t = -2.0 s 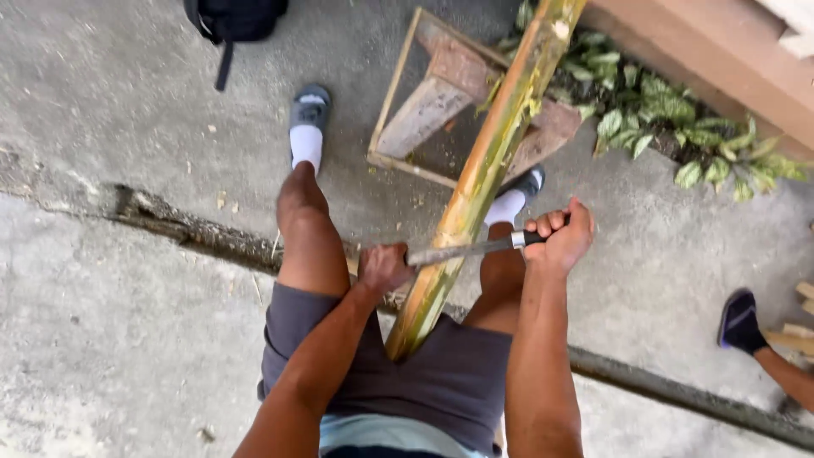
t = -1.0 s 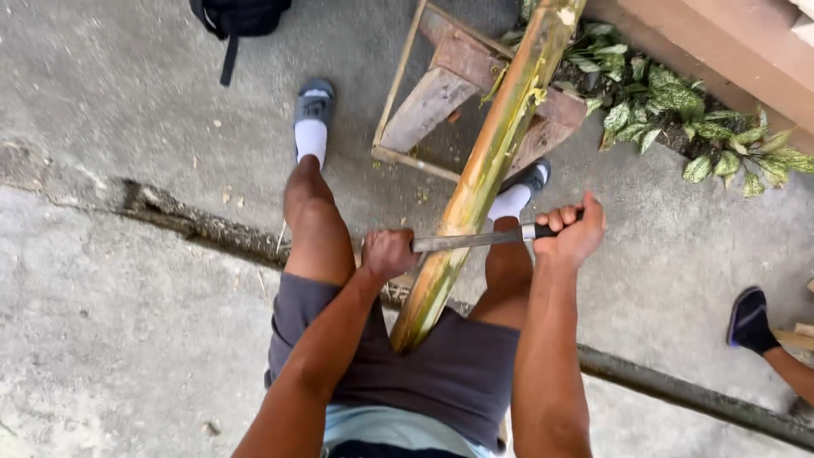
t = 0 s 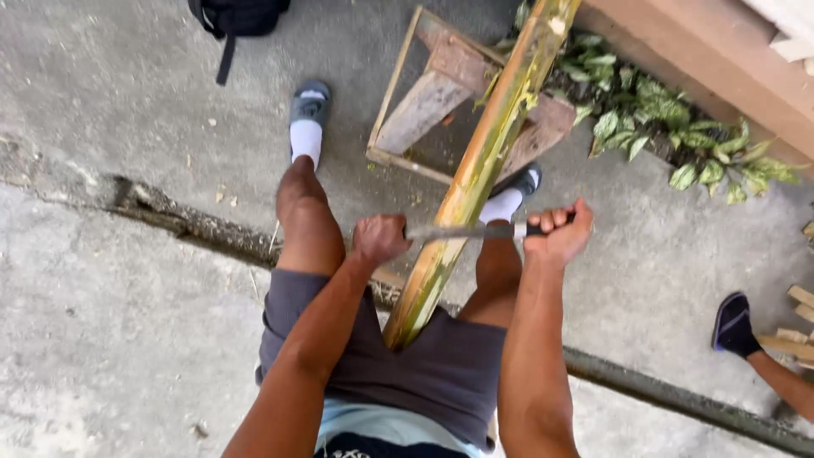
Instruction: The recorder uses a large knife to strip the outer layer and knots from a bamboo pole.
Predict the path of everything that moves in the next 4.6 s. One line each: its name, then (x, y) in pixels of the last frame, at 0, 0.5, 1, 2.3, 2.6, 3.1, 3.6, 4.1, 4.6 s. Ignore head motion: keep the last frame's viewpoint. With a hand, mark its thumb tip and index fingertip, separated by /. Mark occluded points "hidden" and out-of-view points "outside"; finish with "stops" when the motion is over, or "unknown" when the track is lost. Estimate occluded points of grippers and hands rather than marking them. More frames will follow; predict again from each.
large knife with black handle: (477, 232) (475, 245) (479, 219) (469, 256) (471, 250) (465, 271) (482, 208) (467, 254) (467, 275)
left hand: (407, 232)/(399, 229) (405, 235)/(398, 233) (403, 219)/(397, 222) (399, 244)/(393, 243) (399, 244)/(391, 248) (395, 251)/(389, 251) (412, 182)/(405, 184) (413, 247)/(403, 229) (445, 253)/(405, 248)
right hand: (587, 200)/(574, 212) (584, 209)/(571, 221) (593, 188)/(578, 202) (575, 238)/(562, 248) (573, 229)/(562, 236) (472, 280)/(496, 281) (483, 221)/(506, 226) (455, 264)/(476, 263) (450, 278)/(473, 283)

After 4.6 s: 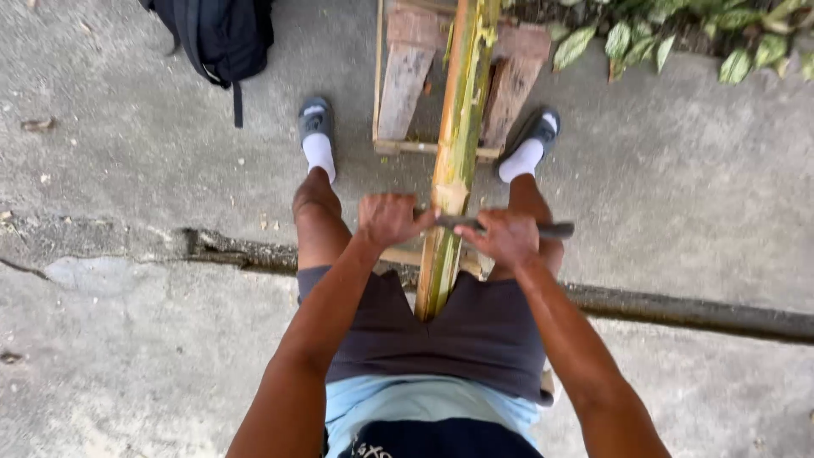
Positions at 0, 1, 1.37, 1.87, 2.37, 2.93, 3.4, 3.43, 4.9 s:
large knife with black handle: (473, 224) (471, 216) (477, 154) (470, 211) (481, 143) (487, 91) (496, 1) outside hidden
left hand: (439, 206)/(405, 212) (437, 205)/(404, 213) (436, 150)/(418, 152) (434, 201)/(399, 211) (446, 136)/(407, 150) (451, 75)/(413, 94) unknown
right hand: (457, 231)/(489, 232) (457, 223)/(487, 230) (460, 170)/(487, 170) (455, 218)/(483, 219) (466, 154)/(500, 152) (473, 100)/(505, 107) (494, 20)/(520, 22) (493, 23)/(518, 21) (495, 23)/(509, 9)

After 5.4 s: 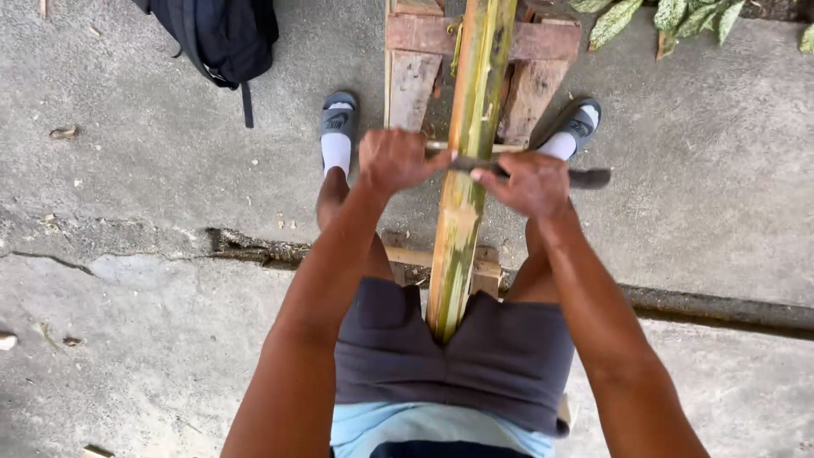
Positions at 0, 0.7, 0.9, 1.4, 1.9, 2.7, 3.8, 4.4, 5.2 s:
large knife with black handle: (488, 168) (482, 229) (480, 244) (484, 233) (498, 111) (497, 191) (525, 11) (487, 205) (509, 66)
left hand: (452, 162)/(416, 155) (447, 223)/(407, 228) (448, 232)/(409, 235) (448, 226)/(409, 231) (460, 97)/(414, 113) (449, 184)/(417, 198) unknown
right hand: (476, 176)/(508, 178) (470, 236)/(499, 243) (466, 251)/(497, 252) (469, 239)/(500, 241) (482, 118)/(517, 124) (472, 205)/(510, 201) (515, 24)/(555, 24) (477, 210)/(507, 220) (498, 80)/(531, 91)

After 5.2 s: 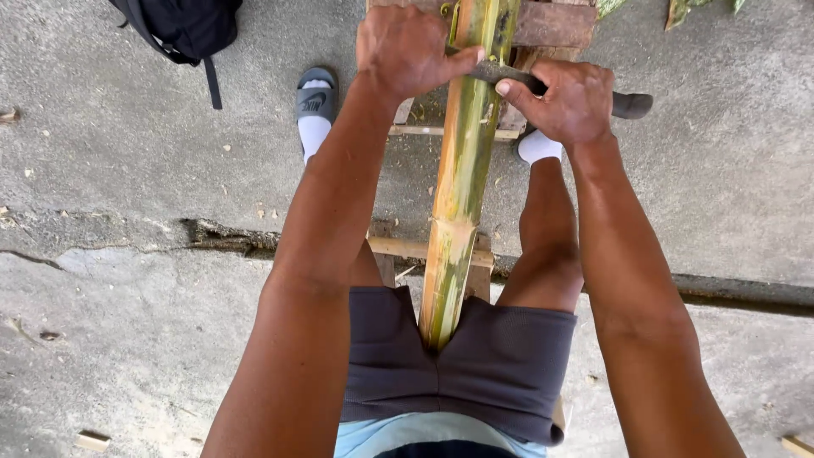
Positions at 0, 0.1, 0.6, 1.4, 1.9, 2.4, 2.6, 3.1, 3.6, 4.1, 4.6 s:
large knife with black handle: (514, 78) (518, 81) (495, 223) (473, 219) (473, 213) (476, 201) (478, 192) (483, 129) (489, 143) (488, 157) (504, 76)
left hand: (480, 61)/(421, 66) (482, 61)/(425, 62) (461, 211)/(411, 213) (434, 195)/(387, 205) (422, 174)/(388, 189) (418, 157)/(388, 172) (422, 163)/(393, 175) (427, 87)/(392, 110) (430, 103)/(402, 129) (422, 122)/(399, 147) (431, 30)/(410, 61)
right hand: (501, 96)/(537, 104) (503, 93)/(535, 103) (481, 229)/(513, 230) (505, 216)/(524, 218) (507, 207)/(517, 218) (514, 191)/(525, 192) (513, 186)/(525, 197) (530, 131)/(537, 141) (541, 148)/(549, 154) (530, 162)/(548, 166) (553, 91)/(566, 93)

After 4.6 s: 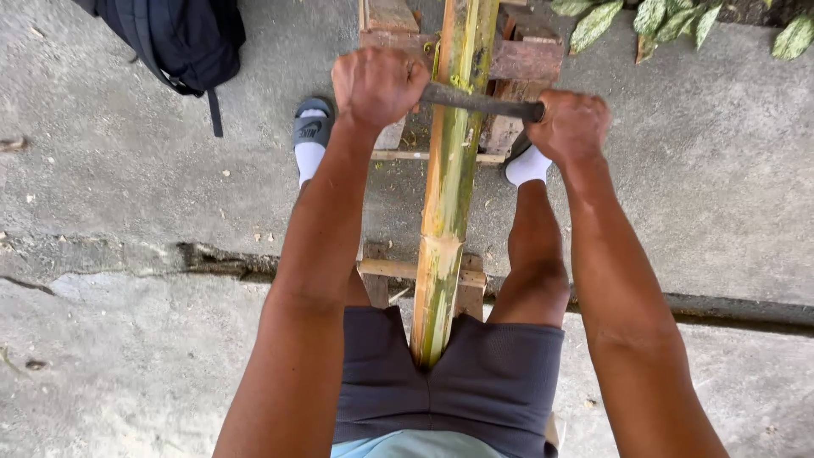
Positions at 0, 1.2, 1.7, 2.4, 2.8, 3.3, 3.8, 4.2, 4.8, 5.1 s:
large knife with black handle: (481, 103) (475, 203) (483, 147) (472, 250) (463, 240) (475, 217) (479, 126) (472, 53) (468, 209) (467, 203)
left hand: (414, 64)/(395, 90) (416, 174)/(396, 187) (416, 113)/(399, 134) (414, 230)/(393, 238) (403, 258)/(381, 215) (400, 222)/(386, 214) (394, 145)/(381, 144) (389, 85)/(370, 79) (393, 231)/(383, 231) (393, 224)/(386, 224)
right hand: (527, 117)/(540, 118) (524, 212)/(527, 207) (534, 150)/(539, 145) (522, 255)/(526, 246) (525, 238)/(534, 243) (533, 213)/(536, 209) (544, 125)/(559, 127) (532, 25)/(554, 34) (531, 195)/(531, 188) (533, 180)/(537, 179)

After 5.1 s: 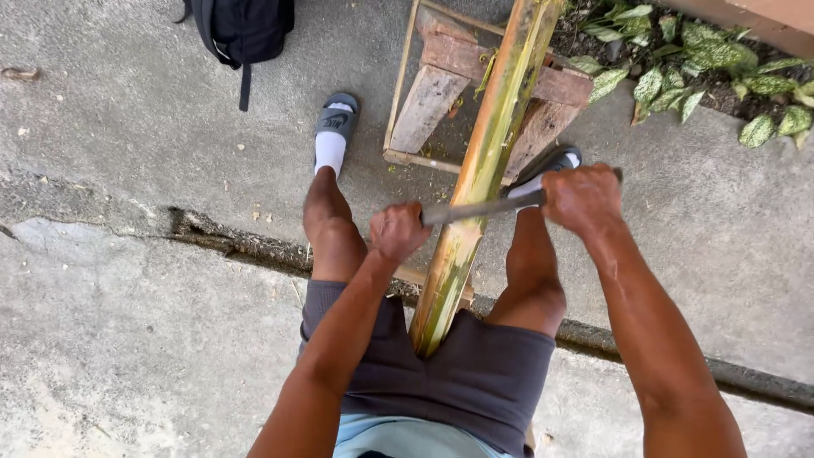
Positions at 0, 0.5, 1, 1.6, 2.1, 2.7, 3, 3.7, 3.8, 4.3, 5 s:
large knife with black handle: (496, 206) (520, 112) (516, 103) (496, 201) (525, 102) (499, 203) (510, 175) (547, 44) (535, 80) (474, 244) (521, 110)
left hand: (425, 213)/(417, 212) (441, 124)/(436, 126) (440, 126)/(432, 122) (432, 216)/(418, 216) (448, 129)/(442, 128) (428, 201)/(420, 201) (441, 162)/(434, 165) (462, 49)/(459, 47) (458, 67)/(453, 65) (417, 212)/(409, 212) (462, 80)/(457, 70)
right hand: (555, 196)/(559, 196) (570, 108)/(589, 114) (563, 96)/(579, 105) (556, 190)/(554, 187) (573, 101)/(587, 100) (556, 197)/(561, 203) (566, 176)/(575, 191) (599, 77)/(612, 89) (573, 91)/(601, 109) (516, 241)/(525, 262) (567, 131)/(575, 153)

